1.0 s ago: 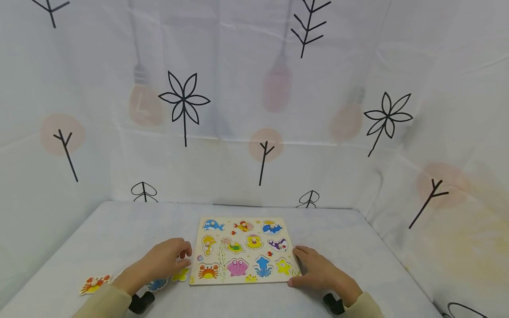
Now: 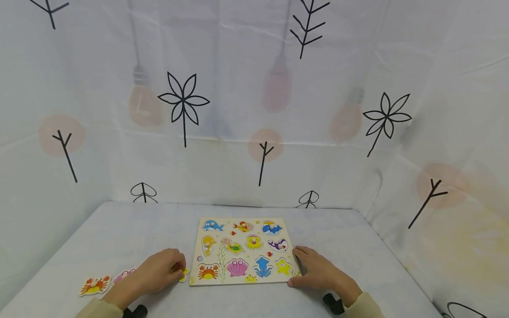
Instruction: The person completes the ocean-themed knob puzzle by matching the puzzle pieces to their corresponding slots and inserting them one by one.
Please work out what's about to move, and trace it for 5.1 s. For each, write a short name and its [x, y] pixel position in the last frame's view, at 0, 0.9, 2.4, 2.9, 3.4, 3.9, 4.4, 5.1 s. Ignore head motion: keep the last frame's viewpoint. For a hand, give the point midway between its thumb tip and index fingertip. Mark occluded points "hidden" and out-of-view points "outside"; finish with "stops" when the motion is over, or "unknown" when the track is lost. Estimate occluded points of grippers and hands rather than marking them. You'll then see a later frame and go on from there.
yellow starfish puzzle piece: [182, 275] [196, 266] [283, 267] stops
left hand: [191, 275] [207, 266] [286, 268] [292, 270] [295, 269] [294, 270] [284, 267] [240, 267]

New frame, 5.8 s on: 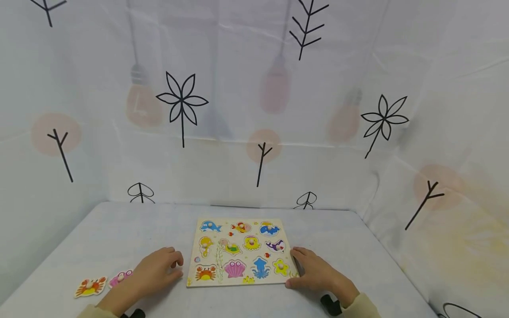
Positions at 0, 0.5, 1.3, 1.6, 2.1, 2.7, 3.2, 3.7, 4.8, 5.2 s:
blue squid puzzle piece: [153, 281] [153, 281] [153, 282] [156, 279] [177, 274] [214, 268] [239, 268] [254, 268] [260, 269] [260, 269]
left hand: [189, 273] [169, 276] [163, 281] [165, 279] [189, 271] [225, 266] [250, 268] [263, 268] [271, 269] [271, 270]

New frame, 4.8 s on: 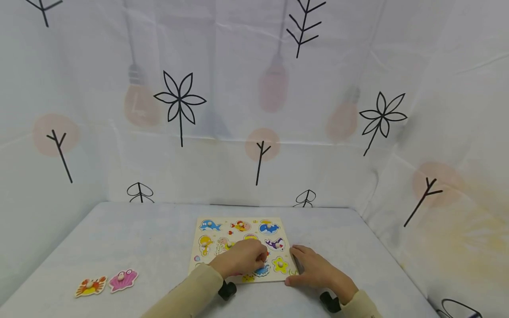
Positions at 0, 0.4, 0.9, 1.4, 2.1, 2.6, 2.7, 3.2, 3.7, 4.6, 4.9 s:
left hand: [271, 267] [270, 268] [268, 265] [245, 265] [202, 272] [169, 274] [163, 274] [146, 276] [142, 281] [132, 281] [132, 279]

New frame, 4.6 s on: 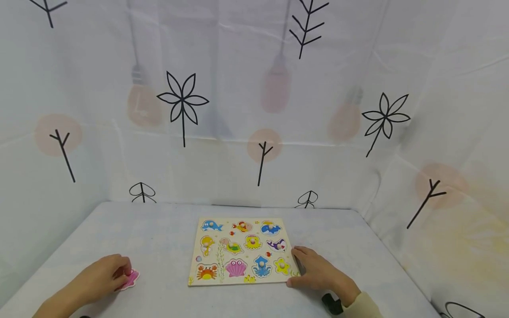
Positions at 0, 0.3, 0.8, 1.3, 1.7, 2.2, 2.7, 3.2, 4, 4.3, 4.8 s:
pink seashell puzzle piece: [128, 278] [129, 278] [145, 273] [175, 268] [200, 269] [223, 267] [236, 268] stops
left hand: [133, 281] [134, 279] [151, 273] [183, 270] [208, 269] [231, 268] [243, 269] [245, 269] [244, 268] [231, 269] [196, 273]

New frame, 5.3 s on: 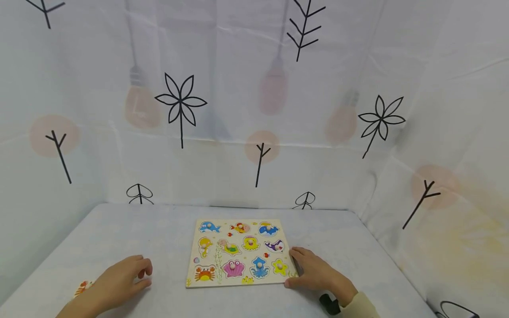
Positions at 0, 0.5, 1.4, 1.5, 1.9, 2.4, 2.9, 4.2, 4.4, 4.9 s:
orange crab puzzle piece: [84, 287] [88, 287] [94, 287] [94, 288] [100, 284] [127, 274] [155, 270] [204, 272] stops
left hand: [156, 283] [118, 285] [99, 289] [99, 289] [105, 284] [132, 275] [162, 271] [213, 271] stops

